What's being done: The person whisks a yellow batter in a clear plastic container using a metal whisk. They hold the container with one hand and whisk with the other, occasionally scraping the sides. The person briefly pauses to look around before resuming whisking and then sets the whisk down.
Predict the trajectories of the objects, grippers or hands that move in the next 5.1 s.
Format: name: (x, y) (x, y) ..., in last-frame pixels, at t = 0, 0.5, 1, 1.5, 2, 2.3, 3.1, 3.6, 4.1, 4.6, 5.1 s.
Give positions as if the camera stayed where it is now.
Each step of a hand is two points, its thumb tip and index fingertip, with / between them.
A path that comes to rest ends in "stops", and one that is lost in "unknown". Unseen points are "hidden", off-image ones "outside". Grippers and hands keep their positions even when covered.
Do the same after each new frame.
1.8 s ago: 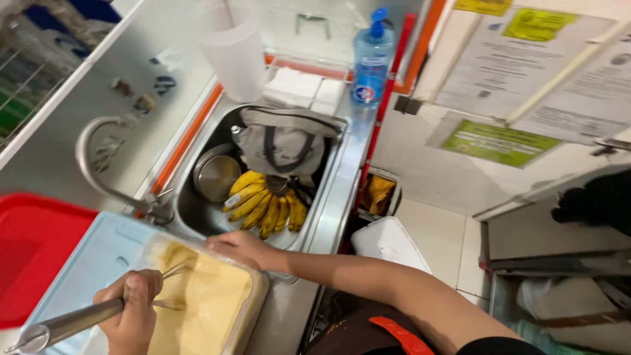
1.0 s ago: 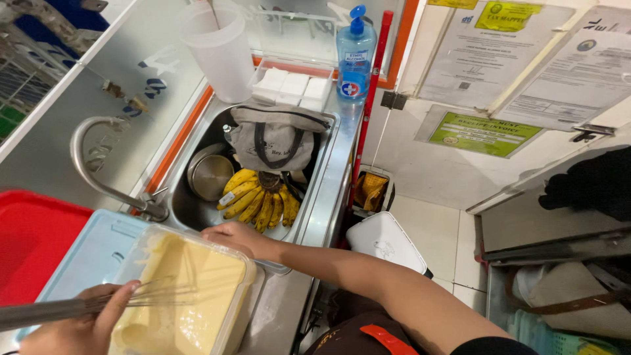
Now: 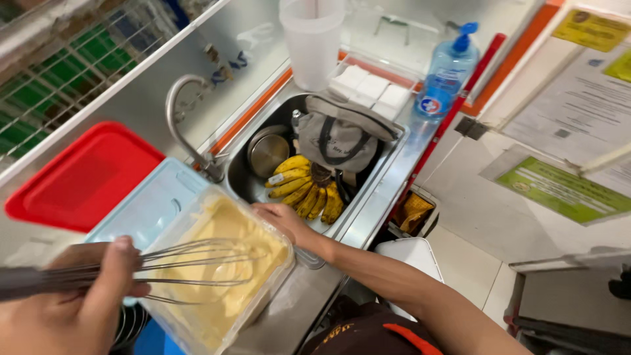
metal whisk: (113, 273) (61, 293) (109, 221) (133, 246) (132, 280) (169, 272) (129, 261) (132, 240) (132, 239) (134, 239) (154, 237)
clear plastic container of yellow batter: (217, 271) (214, 267) (226, 259) (223, 257) (222, 249) (216, 248) (212, 249) (213, 252) (215, 256) stops
left hand: (135, 249)/(135, 256) (90, 261)/(104, 271) (139, 213)/(141, 226) (137, 229)/(141, 248) (147, 255)/(157, 268) (166, 257)/(173, 269) (136, 247)/(151, 265) (131, 219)/(150, 238) (159, 218)/(164, 246) (152, 219)/(163, 246) (183, 221)/(181, 247)
right hand: (257, 211)/(249, 210) (256, 213)/(247, 211) (255, 212)/(246, 209) (252, 213)/(243, 212) (251, 207)/(241, 207) (250, 210)/(240, 209) stops

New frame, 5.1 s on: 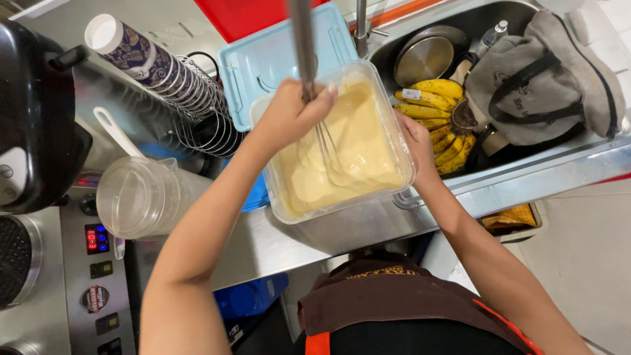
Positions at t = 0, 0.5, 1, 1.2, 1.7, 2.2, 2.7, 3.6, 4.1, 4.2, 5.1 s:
metal whisk: (309, 89) (327, 72) (375, 93) (346, 65) (255, 116) (275, 114) (287, 108) (287, 98) (240, 82) (215, 71) (288, 78)
left hand: (343, 88)/(324, 115) (350, 68)/(332, 98) (390, 93)/(376, 111) (361, 75)/(347, 83) (278, 97)/(284, 129) (311, 106)/(311, 133) (323, 101)/(325, 131) (308, 82)/(300, 108) (272, 70)/(275, 110) (248, 47)/(259, 93) (330, 94)/(331, 98)

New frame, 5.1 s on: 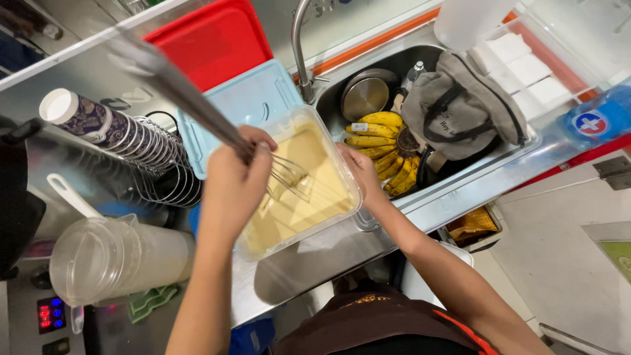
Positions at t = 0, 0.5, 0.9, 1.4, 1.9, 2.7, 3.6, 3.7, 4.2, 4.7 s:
metal whisk: (232, 138) (205, 134) (215, 104) (276, 139) (299, 177) (281, 168) (158, 176) (166, 195) (145, 248) (201, 266)
clear plastic container of yellow batter: (296, 184) (293, 183) (291, 180) (287, 175) (286, 176) (288, 175) (286, 172) stops
left hand: (269, 146)/(272, 149) (239, 124)/(244, 148) (247, 97)/(252, 122) (293, 124)/(288, 148) (320, 173)/(306, 194) (310, 189)/(284, 202) (210, 163)/(194, 187) (219, 184)/(202, 208) (170, 183)/(187, 207) (201, 207)/(217, 217)

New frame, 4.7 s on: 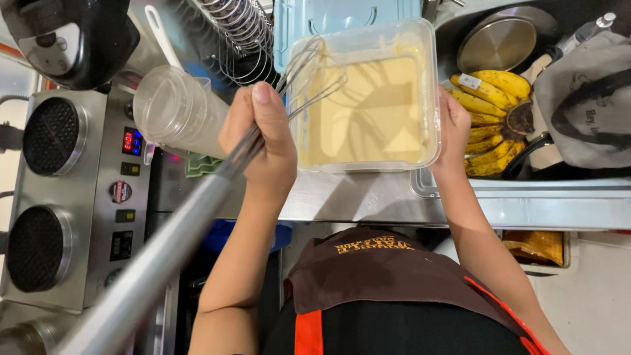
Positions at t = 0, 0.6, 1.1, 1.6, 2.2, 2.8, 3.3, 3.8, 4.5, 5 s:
metal whisk: (240, 160) (281, 216) (229, 160) (374, 1) (425, 16) (323, 27) (315, 10) (350, 54) (363, 45) (403, 74)
clear plastic container of yellow batter: (363, 99) (362, 100) (356, 101) (352, 104) (351, 111) (356, 114) (360, 112) (358, 111) (356, 113) (351, 115)
left hand: (261, 97)/(274, 117) (278, 143)/(288, 155) (250, 104)/(267, 133) outside (452, 32)/(409, 57) outside outside (388, 52)/(371, 81) (393, 53)/(364, 73) (427, 85)/(394, 104)
right hand: (435, 92)/(419, 85) (433, 92)/(417, 84) (429, 94)/(411, 89) (424, 98)/(413, 85) (422, 100)/(408, 94) stops

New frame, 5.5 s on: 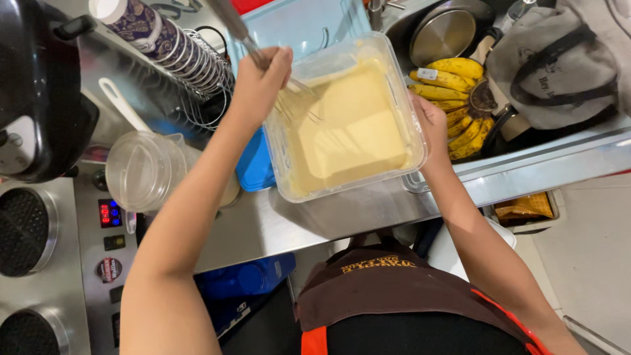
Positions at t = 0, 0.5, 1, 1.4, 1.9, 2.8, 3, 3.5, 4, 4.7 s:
metal whisk: (256, 57) (264, 110) (303, 91) (287, 92) (290, 104) (368, 81) (325, 54) (289, 111) (285, 102) (275, 78)
left hand: (294, 56)/(289, 83) (317, 94)/(309, 124) (338, 66)/(326, 100) (326, 76)/(318, 108) (339, 93)/(321, 126) (397, 95)/(373, 116) (356, 55)/(340, 77) (324, 114)/(316, 141) (324, 78)/(325, 109) (309, 60)/(304, 98)

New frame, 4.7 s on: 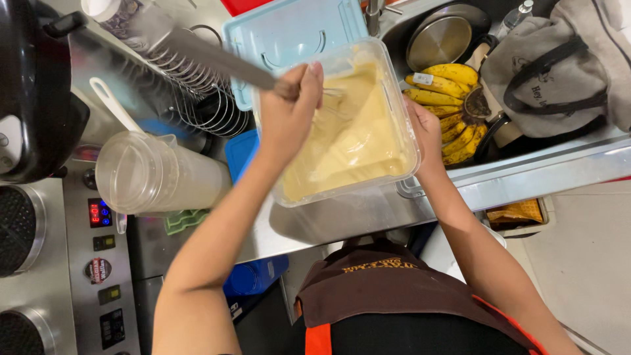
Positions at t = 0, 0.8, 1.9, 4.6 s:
metal whisk: (276, 87) (293, 97) (283, 91) hidden
clear plastic container of yellow batter: (337, 123) (311, 128) (306, 135) (468, 226)
left hand: (311, 71)/(305, 108) (324, 78)/(317, 115) (304, 96)/(297, 124) (373, 31)/(359, 65)
right hand: (403, 105)/(386, 101) (396, 105)/(380, 101) (392, 108)/(379, 106) (485, 284)/(478, 269)

